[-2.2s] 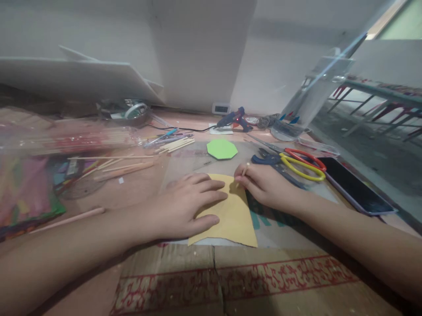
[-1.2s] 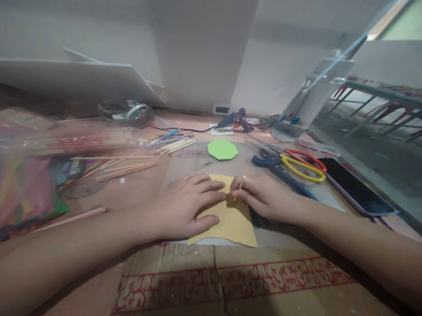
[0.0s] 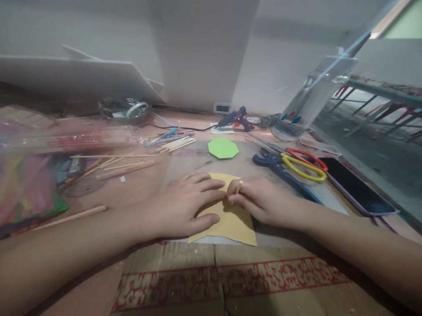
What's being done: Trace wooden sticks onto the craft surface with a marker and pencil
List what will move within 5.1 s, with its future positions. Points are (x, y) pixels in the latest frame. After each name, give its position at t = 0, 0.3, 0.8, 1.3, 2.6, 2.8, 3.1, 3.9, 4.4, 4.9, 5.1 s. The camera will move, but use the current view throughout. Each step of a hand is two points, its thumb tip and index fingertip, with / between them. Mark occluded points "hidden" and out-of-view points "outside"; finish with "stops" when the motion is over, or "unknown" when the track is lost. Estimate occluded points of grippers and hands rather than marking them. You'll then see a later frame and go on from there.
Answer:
single short wooden stick: (237, 190) (239, 181) (244, 168) (236, 175) (225, 185) (223, 184) (224, 186) (222, 186) (218, 188) (220, 188) (221, 189)
smartphone in purple case: (357, 185) (357, 185) (357, 185) (357, 185) (346, 178) (345, 177) (351, 175) (323, 200) (327, 207) (324, 203) (324, 204)
left hand: (217, 217)/(227, 198) (216, 217)/(227, 197) (218, 216)/(226, 197) (219, 196)/(222, 196) (215, 199)/(205, 207) (215, 199)/(206, 206) (214, 199)/(206, 206) (213, 201)/(205, 207) (208, 205)/(205, 210) (210, 205)/(206, 210) (212, 204)/(207, 209)
right hand: (231, 186)/(232, 194) (232, 184)/(232, 192) (236, 165)/(240, 174) (233, 170)/(233, 178) (308, 173)/(303, 153) (332, 186)/(342, 169) (341, 183)/(357, 164) (315, 202)/(321, 163) (348, 210)/(329, 208) (314, 242)/(358, 188) (307, 236)/(339, 187)

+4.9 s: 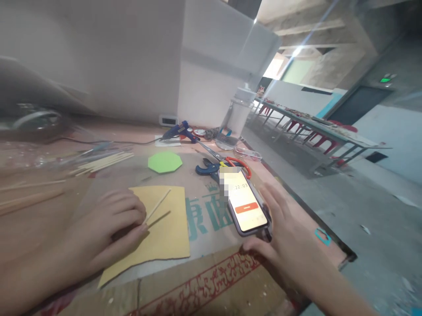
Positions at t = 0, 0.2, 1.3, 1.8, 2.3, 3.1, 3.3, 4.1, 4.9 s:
single short wooden stick: (158, 206) (159, 207) (156, 208) hidden hidden (164, 201) (160, 196) (178, 180) (172, 197)
smartphone in purple case: (243, 201) (243, 202) (273, 186) (284, 186) (276, 187) (269, 184) stops
right hand: (242, 236)/(260, 185) (238, 232)/(251, 186) (272, 210)/(294, 178) (282, 207)/(305, 175) (276, 199)/(290, 174) (152, 202)/(153, 189) (161, 179)/(160, 195) (169, 171)/(171, 186) (166, 191)/(168, 201)

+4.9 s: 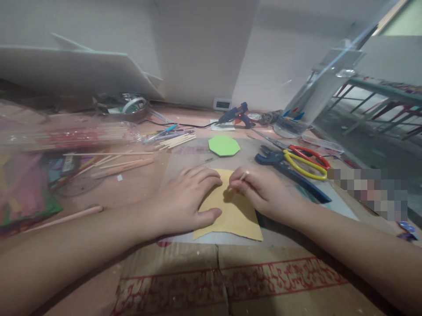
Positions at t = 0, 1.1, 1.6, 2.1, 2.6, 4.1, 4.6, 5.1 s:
single short wooden stick: (239, 181) (241, 169) (237, 182) (239, 181) (232, 178) (241, 162) (237, 167) (234, 177)
left hand: (219, 210)/(222, 185) (220, 206)/(223, 188) (220, 194)/(218, 199) (220, 196)/(219, 204) (218, 195)/(211, 210) (220, 209)/(224, 188) stops
right hand: (234, 174)/(233, 184) (240, 154)/(239, 166) (226, 183)/(225, 190) (226, 186)/(223, 189) (238, 169)/(231, 156) (232, 169)/(233, 179) stops

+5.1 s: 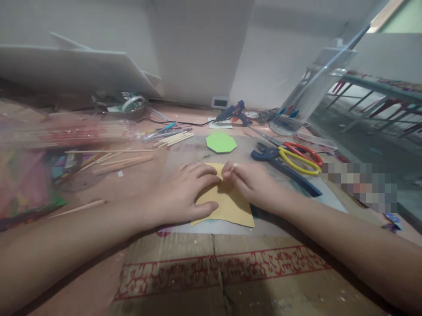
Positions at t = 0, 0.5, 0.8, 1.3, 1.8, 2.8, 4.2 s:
single short wooden stick: (230, 172) (239, 165) (232, 170) (232, 168) (230, 180) (229, 176) (228, 184)
left hand: (216, 204)/(220, 184) (218, 202)/(218, 181) (219, 190)/(219, 191) (218, 190)/(213, 194) (216, 191)/(216, 195) (222, 203)/(217, 200) (219, 197)/(214, 200)
right hand: (228, 166)/(228, 175) (239, 148)/(239, 158) (230, 158)/(231, 167) (228, 162)/(228, 169) (223, 181)/(216, 190) (214, 184)/(225, 185) (219, 192)/(217, 199)

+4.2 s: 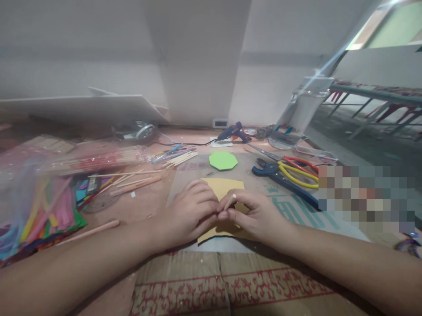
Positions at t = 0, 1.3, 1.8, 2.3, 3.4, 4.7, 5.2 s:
single short wooden stick: (231, 202) (228, 193) (229, 190) (232, 187) (246, 171) (237, 179) (235, 180)
bunch of short wooden sticks: (181, 159) (181, 159) (181, 159) (181, 159) (181, 159) (190, 159) (217, 155)
left hand: (223, 215)/(218, 218) (221, 205)/(220, 206) unknown
right hand: (222, 210)/(221, 217) (217, 197)/(227, 209) (220, 189)/(222, 200) (224, 187)/(232, 200) (239, 167)/(238, 182) (229, 176)/(232, 185) (228, 182)/(225, 180)

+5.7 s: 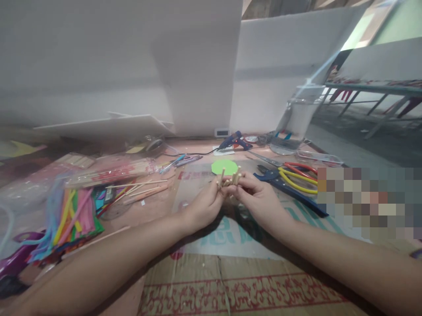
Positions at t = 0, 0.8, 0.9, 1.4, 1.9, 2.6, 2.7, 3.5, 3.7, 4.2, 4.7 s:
bunch of short wooden sticks: hidden (224, 177) (221, 181) (215, 184) (216, 184) (218, 190) (218, 191) (222, 195) (225, 195) (220, 191) (220, 192)
left hand: (233, 185)/(236, 182) (223, 180)/(233, 178) (223, 179)/(231, 177) (228, 178)/(237, 174) (233, 184)/(237, 172) (230, 186)/(230, 189) (229, 186)/(229, 191) (233, 192)/(230, 197) (234, 193)/(232, 198) (229, 188)/(224, 196) (228, 187)/(226, 195)
right hand: (226, 186)/(220, 187) (240, 172)/(239, 175) (236, 180)/(234, 180) (227, 189)/(224, 178) (228, 190)/(226, 197) (224, 195)/(227, 204) (223, 194)/(227, 204) (225, 201)/(227, 204) (226, 203)/(224, 202) (231, 191)/(227, 194) (226, 190)/(225, 198)

